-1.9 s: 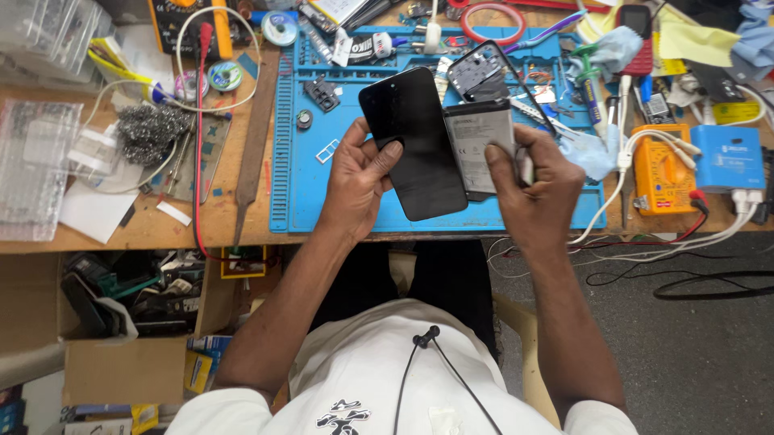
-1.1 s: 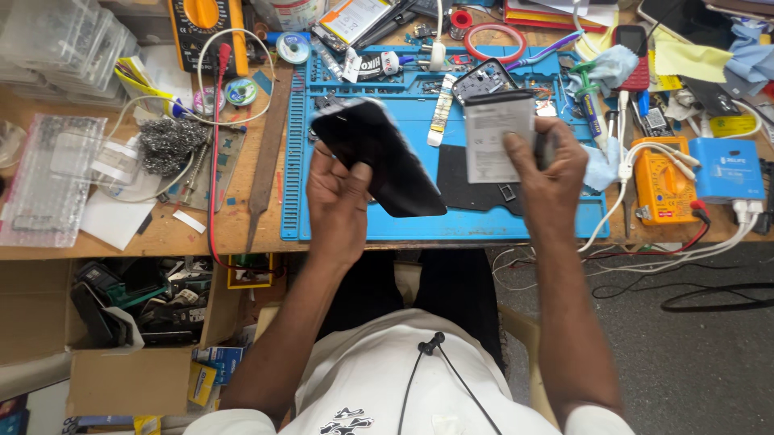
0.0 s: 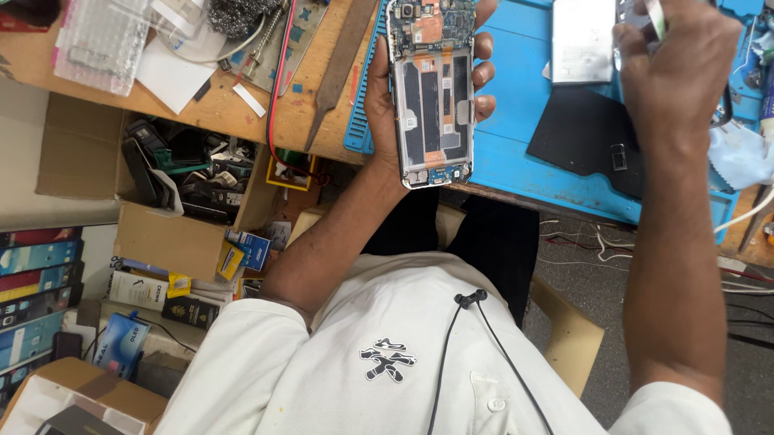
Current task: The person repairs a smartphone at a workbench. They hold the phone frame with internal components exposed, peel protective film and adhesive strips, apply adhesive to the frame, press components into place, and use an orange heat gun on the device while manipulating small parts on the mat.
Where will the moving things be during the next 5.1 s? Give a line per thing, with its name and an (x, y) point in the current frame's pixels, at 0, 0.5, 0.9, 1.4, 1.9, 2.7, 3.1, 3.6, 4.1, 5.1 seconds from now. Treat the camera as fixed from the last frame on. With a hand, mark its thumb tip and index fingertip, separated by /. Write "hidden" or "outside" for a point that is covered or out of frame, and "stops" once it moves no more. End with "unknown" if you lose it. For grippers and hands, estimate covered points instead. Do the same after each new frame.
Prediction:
opened smartphone: (432, 87) (431, 92) (445, 88) (478, 116) (493, 115) (491, 113) (487, 121) (488, 117) (512, 117) (507, 112)
flat metal pry tool with green label: (654, 17) (520, 174) (569, 153) (602, 131) (593, 175) (571, 177) (538, 182) (553, 176) (571, 201) (607, 197)
left hand: (372, 43)/(483, 17) (368, 58)/(480, 15) (357, 62)/outside (403, 102)/(437, 25) (421, 106)/(440, 38) (425, 107)/(436, 41) (439, 122)/(446, 49) (428, 110)/(444, 43) (431, 59)/(479, 20) (511, 119)/(516, 32)
right hand: (632, 41)/(638, 28) (469, 182)/(467, 159) (510, 160)/(507, 137) (553, 133)/(558, 107) (530, 187)/(590, 117) (558, 160)/(564, 139) (539, 162)/(545, 144) (542, 157)/(551, 137) (518, 193)/(601, 128) (574, 177)/(579, 164)

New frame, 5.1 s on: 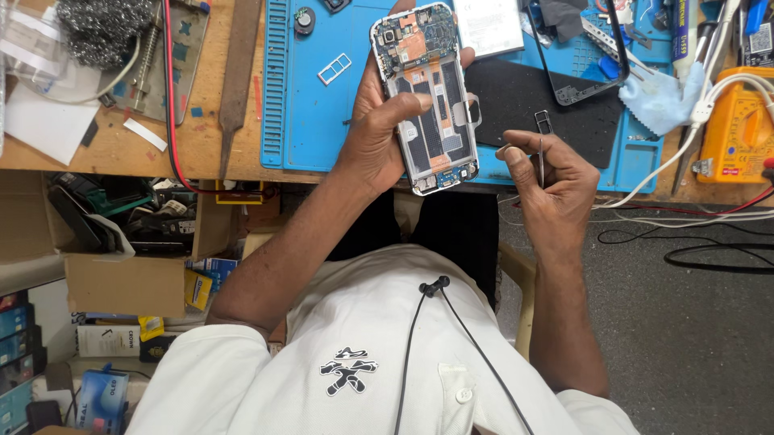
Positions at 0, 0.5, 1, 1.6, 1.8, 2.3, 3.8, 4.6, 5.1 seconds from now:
opened smartphone: (424, 99) (429, 106) (443, 108) (441, 107) (443, 108) (440, 105) (431, 79) (425, 78) (421, 79)
flat metal pry tool with green label: (541, 167) (546, 169) (525, 164) (566, 134) (554, 131) (540, 124) (470, 198) (505, 194) (527, 188)
left hand: (428, 106)/(416, 12) (416, 136)/(424, 29) (429, 122)/(422, 40) (421, 126)/(414, 48) (422, 126)/(413, 49) (419, 122)/(410, 46) (421, 133)/(398, 47) (413, 111)/(387, 39) (411, 108)/(376, 39)
right hand: (506, 152)/(509, 137) (510, 151)/(512, 136) (484, 168)/(480, 143) (529, 123)/(532, 104) (520, 120)/(522, 102) (510, 114)/(510, 93) (467, 191)/(457, 151) (481, 176)/(485, 147) (494, 167)/(498, 154)

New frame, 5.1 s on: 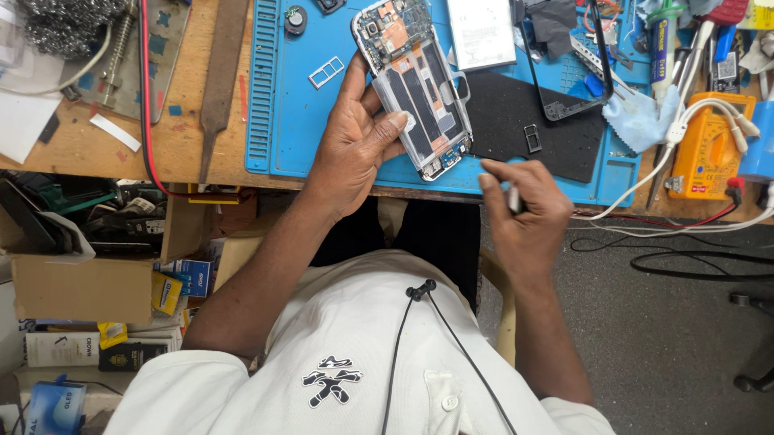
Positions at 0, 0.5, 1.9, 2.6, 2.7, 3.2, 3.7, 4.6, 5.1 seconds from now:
opened smartphone: (414, 87) (421, 87) (427, 134) (479, 149) (480, 152) (433, 142) (416, 138) stops
flat metal pry tool with green label: (514, 199) (468, 186) (535, 182) (585, 193) (586, 199) (548, 176) (626, 214) (596, 146) (576, 154)
small black and silver speaker module: hidden hidden hidden (370, 122) (369, 114) (310, 82) (327, 66) stops
left hand: (404, 116)/(368, 43) (420, 126)/(381, 40) (364, 174)/(346, 98) (355, 131)/(355, 110) (355, 126)/(352, 113) (310, 82)/(299, 77) (438, 195)/(451, 113) (444, 174)/(459, 115) (369, 101)/(385, 68)
right hand: (483, 178)/(487, 165) (456, 180)/(460, 160) (471, 195)/(508, 97) (521, 204)/(551, 132) (521, 207)/(553, 135) (483, 192)/(504, 113) (667, 176)/(581, 155) (581, 160)/(595, 135) (529, 137)/(528, 120)

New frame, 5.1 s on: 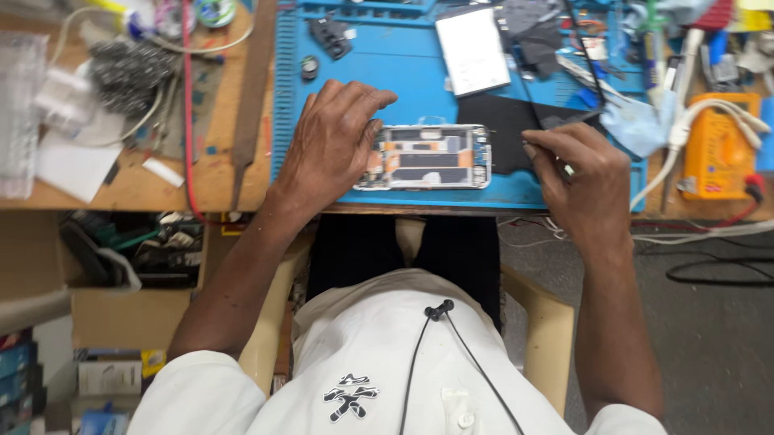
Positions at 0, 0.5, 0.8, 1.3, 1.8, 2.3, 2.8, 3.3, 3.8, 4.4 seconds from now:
opened smartphone: (422, 157) (421, 157) (418, 158) (419, 159) (418, 160) (418, 160) (418, 160) (421, 160) (425, 141) (398, 112)
left hand: (378, 129)/(390, 100) (376, 197)/(362, 115) (374, 201)/(367, 120) (375, 200)/(368, 121) (372, 200)/(374, 145) (375, 201)/(375, 152) (373, 201)/(377, 151) (377, 196)/(373, 122) (379, 173)/(376, 85) (330, 100)/(412, 68)
right hand: (531, 150)/(528, 135) (521, 145)/(520, 125) (539, 166)/(542, 152) (537, 173)/(535, 156) (529, 172)/(529, 157) (527, 173)/(527, 158) (525, 175)/(526, 158) (531, 167)/(527, 157) (446, 192)/(465, 102) (436, 135)/(441, 111)

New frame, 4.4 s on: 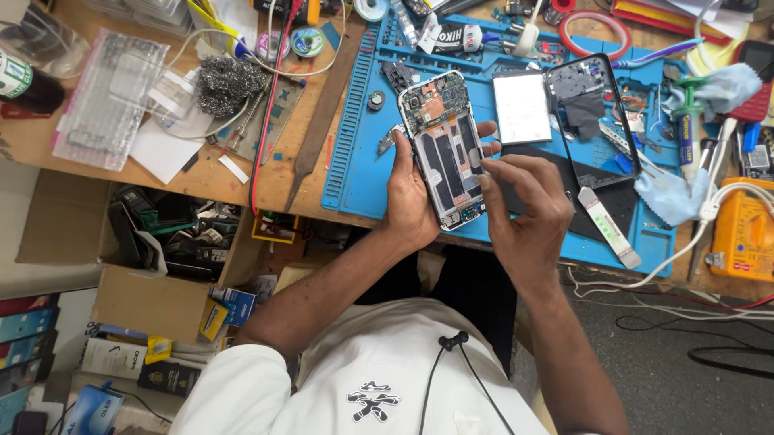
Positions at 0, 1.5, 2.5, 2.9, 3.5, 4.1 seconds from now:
left hand: (389, 130)/(465, 114) (410, 139)/(471, 132) (397, 119)/(471, 116) (395, 122)/(463, 119) (390, 119)/(459, 110) (388, 116)/(454, 104)
right hand: (481, 174)/(488, 153) (452, 155)/(456, 167) (436, 151)/(452, 167) (442, 159)/(452, 174) (447, 166)/(456, 184) (467, 162)/(469, 184)

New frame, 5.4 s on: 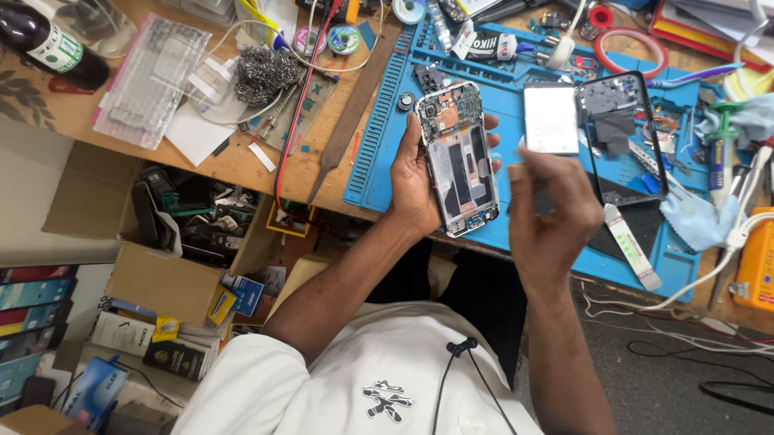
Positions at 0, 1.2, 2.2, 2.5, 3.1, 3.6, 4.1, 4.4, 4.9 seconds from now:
opened smartphone: (458, 158) (474, 153) stops
left hand: (405, 118)/(469, 108) (474, 187)/(464, 119) (481, 189)/(466, 114) (478, 190)/(463, 114) (475, 189)/(463, 114) stops
right hand: (513, 155)/(522, 142) (486, 165)/(485, 145) (469, 147)/(478, 137) (473, 141)/(475, 114) (469, 145)/(474, 135) (472, 158)/(477, 149) (475, 173)/(478, 163) (477, 182)/(481, 173) (476, 186)/(481, 179)

